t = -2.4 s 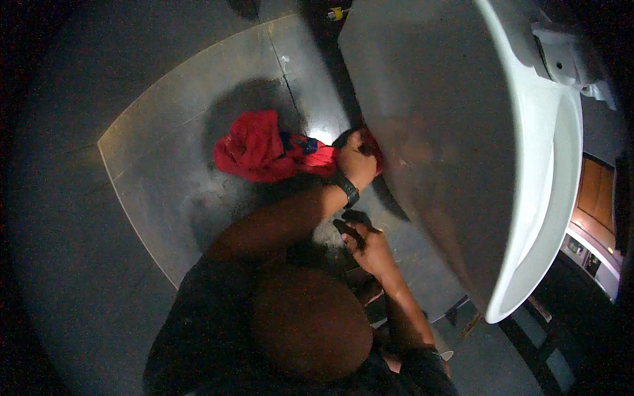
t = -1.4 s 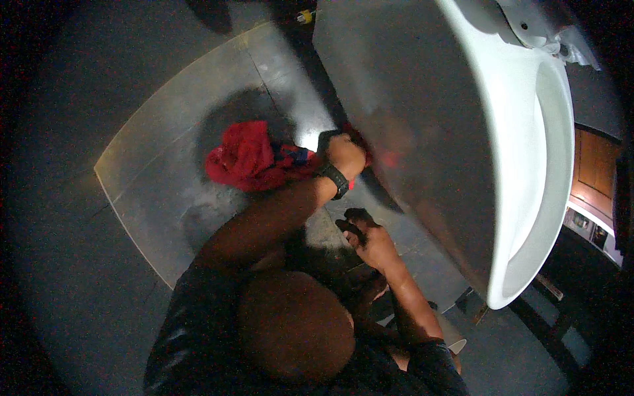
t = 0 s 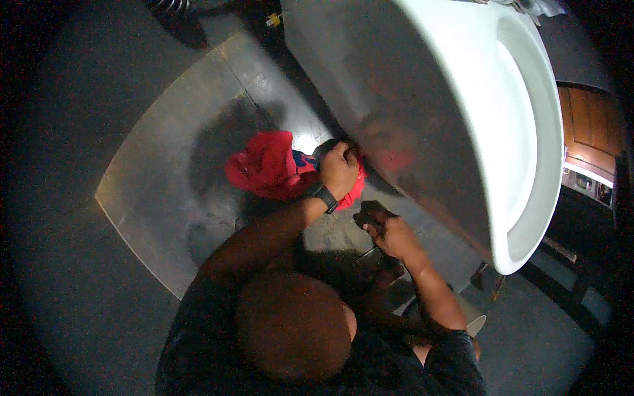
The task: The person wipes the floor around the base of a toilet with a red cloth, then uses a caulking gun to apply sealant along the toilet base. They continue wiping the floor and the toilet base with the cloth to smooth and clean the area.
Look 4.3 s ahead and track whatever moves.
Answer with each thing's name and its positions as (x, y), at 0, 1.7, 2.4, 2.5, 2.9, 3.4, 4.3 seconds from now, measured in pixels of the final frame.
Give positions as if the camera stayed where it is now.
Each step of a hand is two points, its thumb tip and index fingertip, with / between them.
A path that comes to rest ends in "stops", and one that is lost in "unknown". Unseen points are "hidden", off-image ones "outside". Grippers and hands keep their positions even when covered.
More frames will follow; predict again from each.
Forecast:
red cloth: (281, 168) (334, 218) (357, 185) (350, 177) (368, 196) (412, 272) (518, 305)
left hand: (352, 153)/(352, 153) (324, 188)/(323, 178) (329, 177)/(337, 163) (330, 177)/(339, 163) (358, 201)/(364, 190) (414, 281)/(414, 270) (520, 313)/(533, 296)
right hand: (367, 228)/(370, 217) (349, 242)/(350, 235) (377, 191)/(372, 181) (350, 187)/(355, 179) (370, 192)/(386, 181) (423, 251)/(418, 252) (508, 316)/(524, 286)

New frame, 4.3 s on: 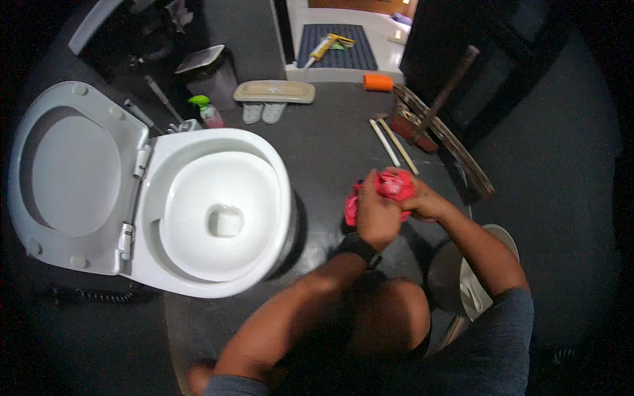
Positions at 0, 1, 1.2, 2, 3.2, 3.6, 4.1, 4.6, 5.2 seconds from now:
red cloth: (386, 193) (429, 169) (404, 165) (405, 22) outside outside (289, 25) (309, 104) (296, 135)
left hand: (387, 196)/(376, 170) (147, 86)/(221, 70) (94, 81)/(191, 61) unknown
right hand: (394, 210)/(386, 171) (438, 160)/(425, 132) (436, 127)/(423, 103) outside outside outside outside (298, 87)/(297, 88) (330, 103)/(341, 109)

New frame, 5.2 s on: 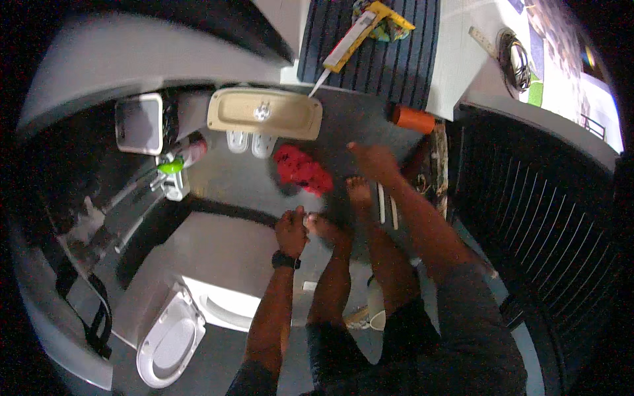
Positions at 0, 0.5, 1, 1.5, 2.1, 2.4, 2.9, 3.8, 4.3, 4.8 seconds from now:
red cloth: (302, 169) (302, 169) (302, 169) (302, 169) (302, 169) (302, 169) (302, 169) (287, 165) (271, 175) (271, 175)
yellow caulking gun with sealant tube: (355, 36) (355, 38) (351, 34) (379, 109) (334, 176) (337, 207) (335, 217) (330, 222) (212, 216) (224, 193)
left hand: (300, 209)/(300, 213) (315, 204)/(311, 207) (318, 195)/(317, 195) (303, 176)/(307, 176) (296, 192)/(294, 187) (285, 189)/(286, 180) (291, 182)/(289, 171) (303, 143)/(304, 140) (270, 218)/(278, 211) (205, 194)/(217, 190)
right hand: (348, 156)/(361, 153) (388, 24)/(398, 17) (387, 19)/(397, 13) (430, 118)/(438, 113) (398, 207)/(407, 199) (400, 239)/(406, 235) (402, 241)/(412, 234) (429, 236)/(432, 209) (294, 228)/(291, 213) (246, 195)/(246, 194)

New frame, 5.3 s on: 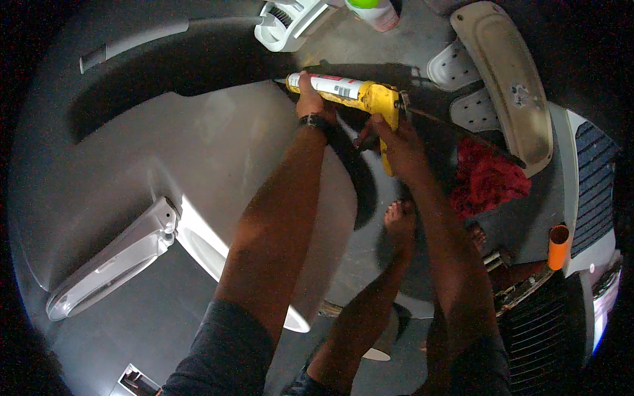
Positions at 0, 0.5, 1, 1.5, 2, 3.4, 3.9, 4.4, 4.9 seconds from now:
right hand: (373, 116)/(369, 118) (370, 113)/(370, 113) (370, 107)/(369, 103) (370, 106)/(366, 104) (370, 105)/(368, 106) (371, 118)/(376, 124) (376, 114)/(380, 113) (377, 113)/(380, 116) (378, 109)/(377, 103)

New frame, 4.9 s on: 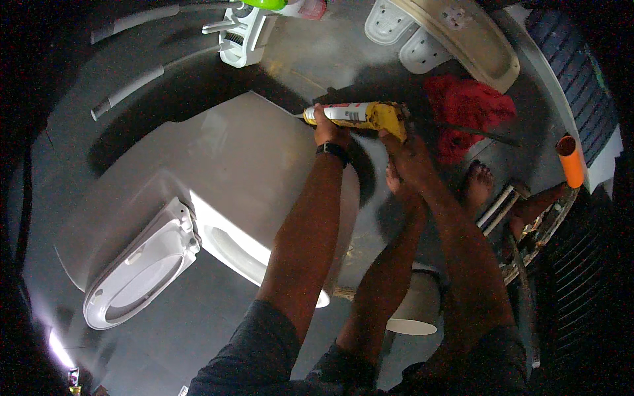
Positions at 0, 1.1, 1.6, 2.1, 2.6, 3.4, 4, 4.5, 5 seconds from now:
yellow caulking gun with sealant tube: (359, 116) (368, 130) (378, 141) (376, 143) (384, 142) (394, 164) (398, 178) (400, 186) (400, 202)
left hand: (312, 104)/(332, 102) (319, 115)/(336, 111) (331, 123)/(347, 119) (329, 128)/(346, 124) (337, 127)/(359, 125) (352, 143)/(369, 143) (355, 148)/(371, 149) (362, 155)/(376, 155) (372, 171)/(382, 171)
right hand: (381, 131)/(379, 125) (391, 154)/(390, 150) (402, 164)/(400, 154) (399, 165)/(395, 160) (407, 166)/(404, 165) (411, 193)/(412, 191) (416, 211)/(416, 198) (413, 221)/(421, 206) (412, 236)/(413, 223)

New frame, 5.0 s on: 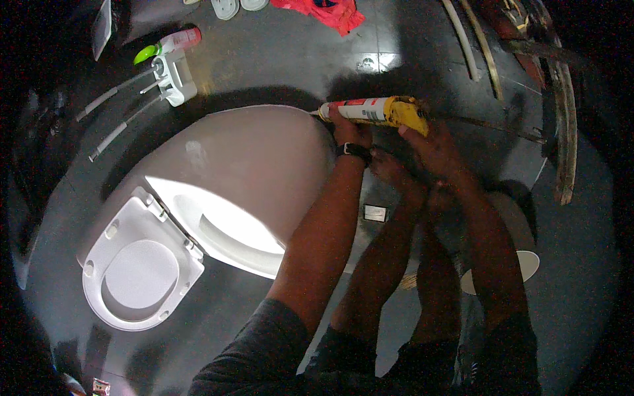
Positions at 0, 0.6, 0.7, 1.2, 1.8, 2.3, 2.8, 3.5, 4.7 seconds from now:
yellow caulking gun with sealant tube: (376, 111) (387, 129) (390, 130) (400, 145) (401, 160) (403, 162) (402, 169) (398, 190) (375, 204)
left hand: (332, 103)/(350, 101) (338, 112)/(361, 110) (339, 113)/(364, 110) (347, 121)/(372, 120) (360, 126)/(374, 129) (363, 124)/(381, 127) (370, 130)/(386, 133) (372, 148)/(384, 152) (370, 171)/(372, 172)
right hand: (400, 128)/(402, 120) (411, 157)/(414, 150) (415, 155)/(417, 147) (423, 177)/(429, 157) (424, 196)/(428, 179) (420, 202)/(428, 185) (412, 209)/(416, 197) (404, 228)/(403, 215) (375, 232)/(383, 220)

